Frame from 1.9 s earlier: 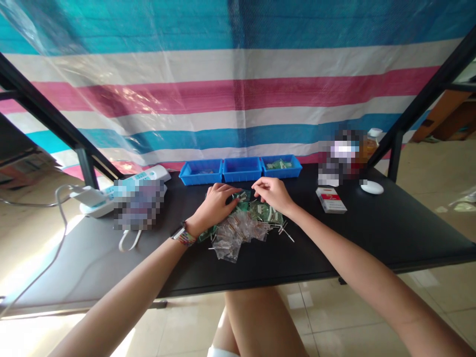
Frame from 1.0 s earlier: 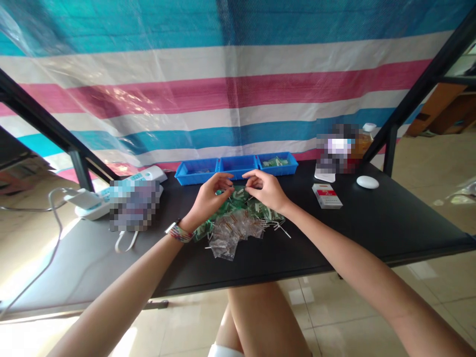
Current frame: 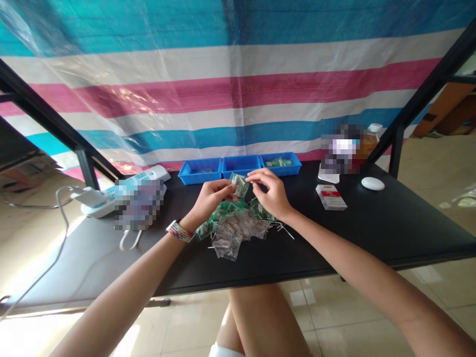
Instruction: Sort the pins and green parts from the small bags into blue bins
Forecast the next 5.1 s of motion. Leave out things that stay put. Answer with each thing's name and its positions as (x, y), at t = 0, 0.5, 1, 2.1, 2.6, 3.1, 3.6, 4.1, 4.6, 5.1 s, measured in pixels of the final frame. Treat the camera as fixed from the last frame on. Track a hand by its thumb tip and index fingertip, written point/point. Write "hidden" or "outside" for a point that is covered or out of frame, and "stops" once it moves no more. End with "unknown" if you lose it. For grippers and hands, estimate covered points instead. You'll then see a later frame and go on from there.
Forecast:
small green bag of pins: (239, 185) (253, 173) hidden hidden hidden hidden hidden hidden hidden hidden
thin metal pin: hidden (231, 192) (233, 193) (245, 191) (244, 189) hidden hidden hidden hidden hidden
left hand: (239, 185)/(236, 195) (230, 183)/(236, 184) (228, 194)/(231, 193) (241, 190)/(239, 199) (237, 189)/(237, 193) (218, 194)/(220, 190) (215, 190)/(220, 185) (230, 181)/(223, 175) (229, 179)/(232, 193) (238, 186)/(235, 186)
right hand: (251, 185)/(247, 182) (259, 171)/(265, 171) (270, 177)/(268, 177) (247, 194)/(253, 192) (248, 189)/(254, 187) (253, 179)/(250, 182) (250, 183)/(247, 185) (237, 191)/(241, 187) (245, 189)/(242, 193) (244, 187)/(246, 185)

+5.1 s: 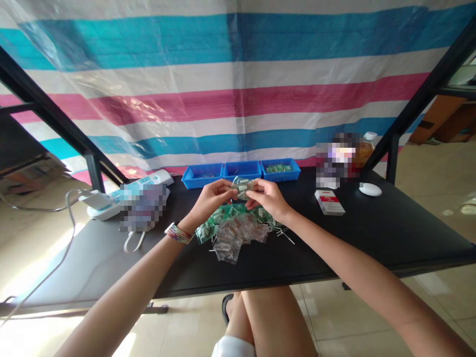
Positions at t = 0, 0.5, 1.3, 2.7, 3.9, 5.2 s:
small green bag of pins: (242, 187) (276, 168) hidden hidden hidden hidden
small green bag of pins: hidden hidden hidden hidden (260, 211) (240, 188)
thin metal pin: hidden (231, 202) (242, 192) (243, 192) hidden hidden
left hand: (239, 191)/(236, 190) (227, 199)/(236, 196) (238, 195)/(236, 195) (241, 195)/(235, 198) (240, 207)/(241, 204) (240, 191)/(237, 198)
right hand: (245, 192)/(247, 190) (284, 166)/(281, 167) (247, 193)/(248, 195) (246, 193)/(252, 192) (259, 206)/(262, 204) (247, 191)/(244, 177)

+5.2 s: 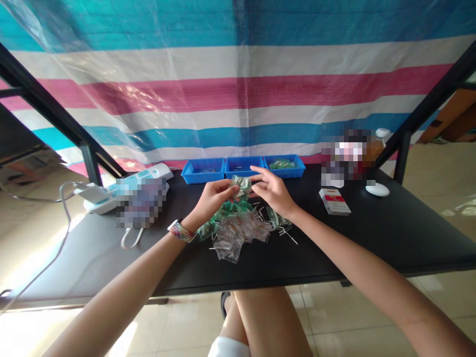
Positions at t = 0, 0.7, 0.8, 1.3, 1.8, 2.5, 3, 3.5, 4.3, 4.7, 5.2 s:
small green bag of pins: (242, 184) (279, 163) (279, 163) hidden hidden hidden hidden hidden hidden hidden hidden
small green bag of pins: hidden (242, 206) (242, 206) (242, 204) (244, 193) (244, 189) (252, 181) (276, 164) (281, 163) stops
thin metal pin: hidden hidden hidden hidden hidden hidden hidden (254, 204) (253, 196) (247, 193) (248, 192)
left hand: (243, 188)/(239, 195) (241, 193)/(242, 193) (241, 196)/(244, 196) (240, 201)/(243, 199) (241, 188)/(237, 184) (243, 188)/(237, 195) (241, 188)/(237, 198) (243, 207)/(249, 204) (242, 198)/(244, 197) (242, 189)/(240, 200) (243, 189)/(241, 199)
right hand: (250, 188)/(247, 173) (291, 162)/(290, 165) (289, 165)/(291, 170) (277, 170)/(274, 172) (239, 202)/(246, 197) (254, 186)/(247, 183) (254, 181)/(259, 180) (280, 165)/(279, 166) (261, 197)/(262, 196) (253, 194)/(255, 192) (251, 194)/(254, 192)

